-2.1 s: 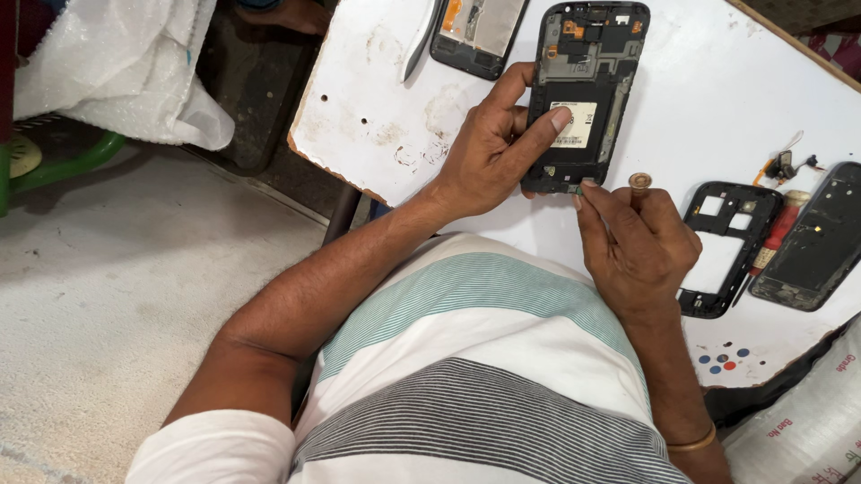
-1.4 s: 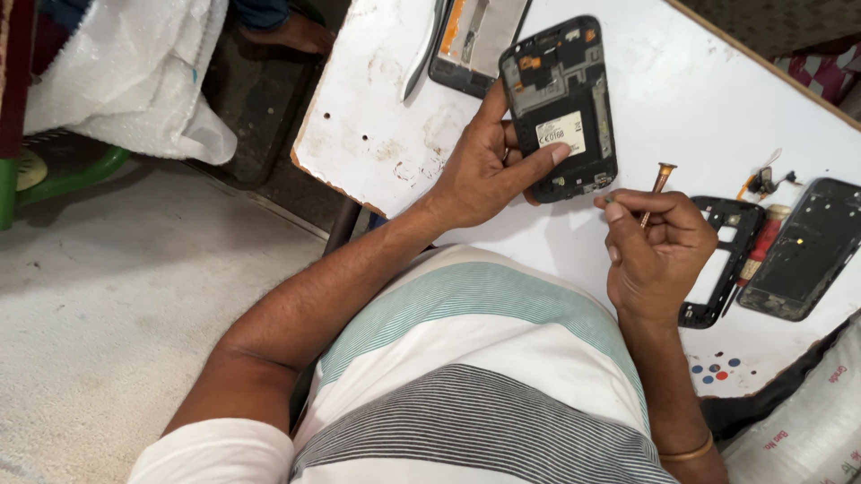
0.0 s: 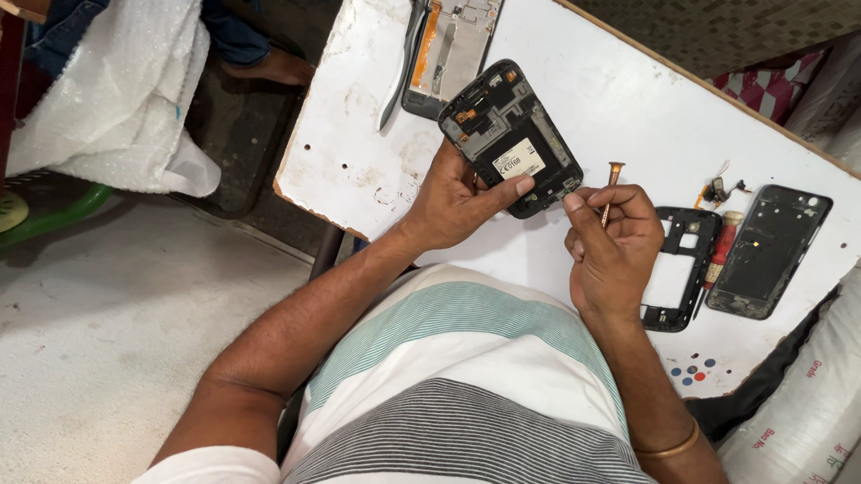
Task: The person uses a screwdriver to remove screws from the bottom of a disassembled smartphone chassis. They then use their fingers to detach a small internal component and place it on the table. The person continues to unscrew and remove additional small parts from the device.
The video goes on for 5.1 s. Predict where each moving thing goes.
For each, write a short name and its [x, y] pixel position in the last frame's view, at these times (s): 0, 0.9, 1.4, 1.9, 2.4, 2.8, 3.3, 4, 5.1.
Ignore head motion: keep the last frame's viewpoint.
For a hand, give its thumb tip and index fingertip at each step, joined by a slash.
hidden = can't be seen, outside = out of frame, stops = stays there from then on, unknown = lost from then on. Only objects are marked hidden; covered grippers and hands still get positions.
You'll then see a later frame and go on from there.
small copper-colored screwdriver: [609, 194] [603, 198] [607, 199] [606, 198] [596, 200] [584, 205] [584, 206] [585, 212] [588, 211]
left hand: [521, 182]/[512, 136] [520, 182]/[511, 132] [520, 178]/[510, 123] [520, 179]/[510, 124] [524, 178]/[515, 125] [519, 172]/[515, 108] [520, 174]/[515, 112] [517, 172]/[515, 114] [522, 171]/[521, 116]
right hand: [574, 200]/[593, 204] [570, 210]/[595, 210] [570, 209]/[598, 216] [570, 209]/[595, 215] [565, 218]/[592, 220] [557, 228]/[581, 223] [556, 223]/[579, 221] [546, 223]/[551, 207] [553, 224]/[557, 206]

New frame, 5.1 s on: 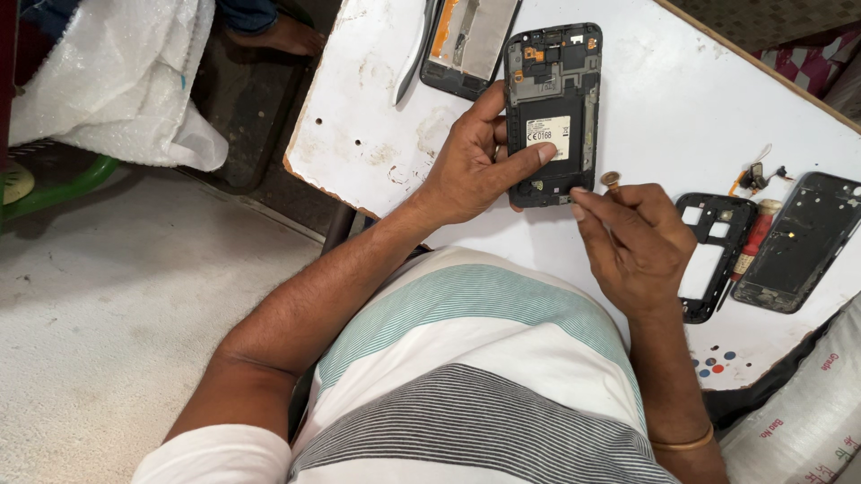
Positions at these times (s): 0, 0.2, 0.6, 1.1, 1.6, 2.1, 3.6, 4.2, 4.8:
small copper-colored screwdriver: [615, 195] [634, 193] [612, 202] [640, 194] [607, 189] [612, 178] [615, 190] [608, 196] [609, 180]
left hand: [548, 150]/[549, 91] [544, 150]/[544, 89] [549, 149]/[550, 91] [546, 144]/[547, 81] stops
right hand: [577, 207]/[582, 189] [588, 205]/[597, 186] [572, 209]/[579, 193] [582, 214]/[607, 184] [577, 202]/[580, 196] [610, 189]/[591, 199] [597, 202]/[597, 192] [584, 203]/[584, 195] [604, 203]/[595, 204]

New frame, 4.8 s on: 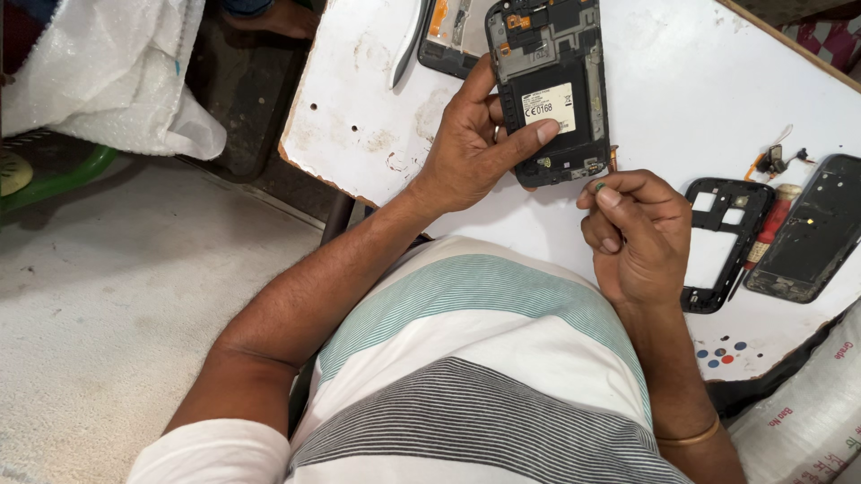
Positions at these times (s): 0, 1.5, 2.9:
small copper-colored screwdriver: [613, 167] [636, 175] [628, 174]
right hand: [609, 191]/[599, 192] [607, 184]/[635, 193] [600, 180]/[613, 178]

